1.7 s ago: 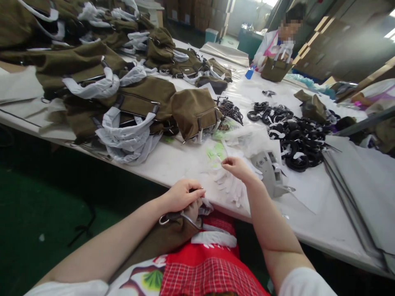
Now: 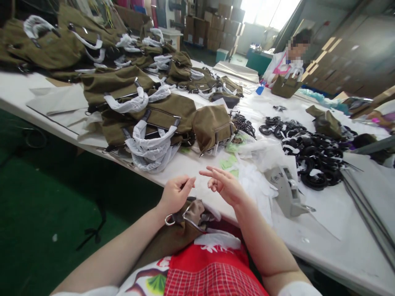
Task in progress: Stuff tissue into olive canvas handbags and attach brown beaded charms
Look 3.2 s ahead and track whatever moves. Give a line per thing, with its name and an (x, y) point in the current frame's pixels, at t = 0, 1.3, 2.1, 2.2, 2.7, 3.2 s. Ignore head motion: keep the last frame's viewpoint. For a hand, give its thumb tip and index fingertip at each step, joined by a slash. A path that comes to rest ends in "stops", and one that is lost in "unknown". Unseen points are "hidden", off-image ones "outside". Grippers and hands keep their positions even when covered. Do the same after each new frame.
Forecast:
olive canvas handbag with white-wrapped handles: (176, 232) (169, 243) (169, 242) (169, 243) (172, 242) (179, 234)
small white tissue strip: hidden (202, 210) (200, 209) (200, 208) (198, 204) (200, 196)
left hand: (195, 179)/(193, 191) (200, 201)/(197, 208) (200, 200)/(193, 209) (200, 200)/(193, 210) (200, 199)/(196, 209) (202, 196)/(198, 186)
right hand: (213, 172)/(208, 168) (208, 213)/(206, 223) (208, 213)/(207, 223) (207, 214)/(208, 225) (198, 212)/(201, 221) (195, 205)/(193, 208)

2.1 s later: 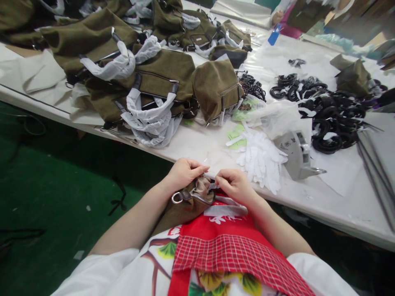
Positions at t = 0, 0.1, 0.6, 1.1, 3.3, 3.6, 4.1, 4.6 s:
olive canvas handbag with white-wrapped handles: (184, 206) (184, 207) (187, 206) (192, 199) hidden (241, 176) (211, 184) (208, 185)
coiled black strap: hidden hidden hidden hidden (322, 118) (301, 109) (236, 149) (240, 153)
small white tissue strip: (210, 177) (211, 176) (208, 173) (209, 165) hidden (265, 171) hidden hidden
left hand: (210, 169)/(203, 178) (210, 168)/(203, 178) (210, 168)/(206, 177) (212, 165)/(207, 156) (324, 122)/(321, 120) (296, 120)/(289, 121) (232, 167)/(232, 169) (237, 155)/(232, 160)
right hand: (218, 180)/(219, 189) (218, 181)/(220, 190) (209, 180)/(212, 188) (205, 174)/(203, 177) unknown

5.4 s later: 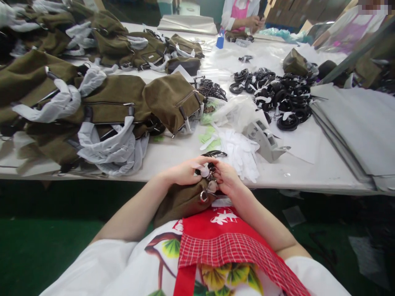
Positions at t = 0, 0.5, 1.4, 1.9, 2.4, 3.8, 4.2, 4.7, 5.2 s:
olive canvas handbag with white-wrapped handles: (186, 201) (188, 201) (191, 201) (201, 180) (198, 203) (197, 200) (195, 198) (193, 200) (197, 199)
left hand: (203, 177)/(218, 163) (205, 160)/(204, 160) (210, 169)/(213, 169) (208, 166)/(206, 165) (221, 170)/(221, 171) (227, 182)/(226, 188) (227, 180)/(225, 187) (224, 176)/(221, 183) (222, 175)/(220, 183)
right hand: (211, 160)/(215, 166) (212, 169)/(210, 166) unknown

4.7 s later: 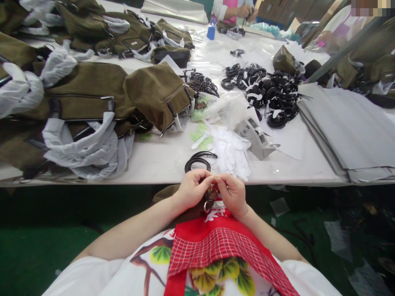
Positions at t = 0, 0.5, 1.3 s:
olive canvas handbag with white-wrapped handles: (182, 206) (187, 204) (154, 200)
coiled black strap: (199, 163) (198, 164) (181, 162)
left hand: (216, 178)/(212, 186) (214, 177)/(211, 185) (148, 164)/(147, 169)
right hand: (217, 180)/(213, 183) (215, 178)/(214, 181) (196, 195)/(187, 192)

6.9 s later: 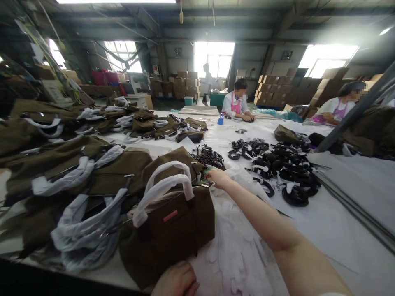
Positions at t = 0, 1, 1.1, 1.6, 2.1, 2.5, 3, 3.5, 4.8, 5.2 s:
brown beaded charm with cord: hidden (208, 177) (210, 173) (220, 224) (203, 241) (206, 248) (185, 291) (189, 276) outside (203, 244)
left hand: (193, 284)/(191, 292) (171, 295)/outside (170, 291)/outside (217, 277)/(217, 234) (189, 289)/(193, 280) (184, 284)/(187, 269) (186, 284)/(193, 269) (182, 273)/(189, 265) (198, 264)/(193, 266) (187, 200)/(182, 192)
right hand: (206, 179)/(207, 177) (204, 175)/(206, 174) (210, 173)/(213, 176) (221, 226)/(221, 225) (210, 242)/(208, 249) (212, 249)/(211, 255) (219, 258)/(225, 240) (195, 276)/(193, 265) (207, 262)/(199, 282) (202, 224)/(198, 231)

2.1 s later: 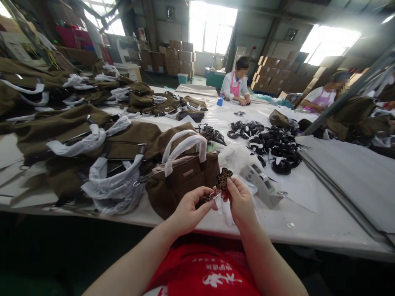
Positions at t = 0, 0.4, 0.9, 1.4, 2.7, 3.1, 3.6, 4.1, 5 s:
olive canvas handbag with white-wrapped handles: (183, 185) (183, 185) (183, 185) (183, 185) (183, 185) (187, 189) (190, 187) (189, 193) (181, 201)
brown beaded charm with cord: (223, 180) (224, 184) (212, 208) (213, 202) (226, 204) (222, 182) (210, 160) (209, 168) hidden
left hand: (218, 202)/(217, 201) (215, 199)/(211, 197) (213, 203)/(215, 198) (207, 201)/(210, 198) (228, 183)/(220, 189) (203, 160)/(198, 154) (204, 144)/(201, 146) (211, 156)/(210, 159) (201, 228)/(210, 213)
right hand: (228, 180)/(225, 187) (229, 185)/(226, 191) (234, 190)/(238, 180) (218, 200)/(215, 195) (229, 187)/(225, 197) (222, 169)/(217, 176) (210, 159)/(208, 165) (208, 168)/(205, 171) (206, 197)/(198, 191)

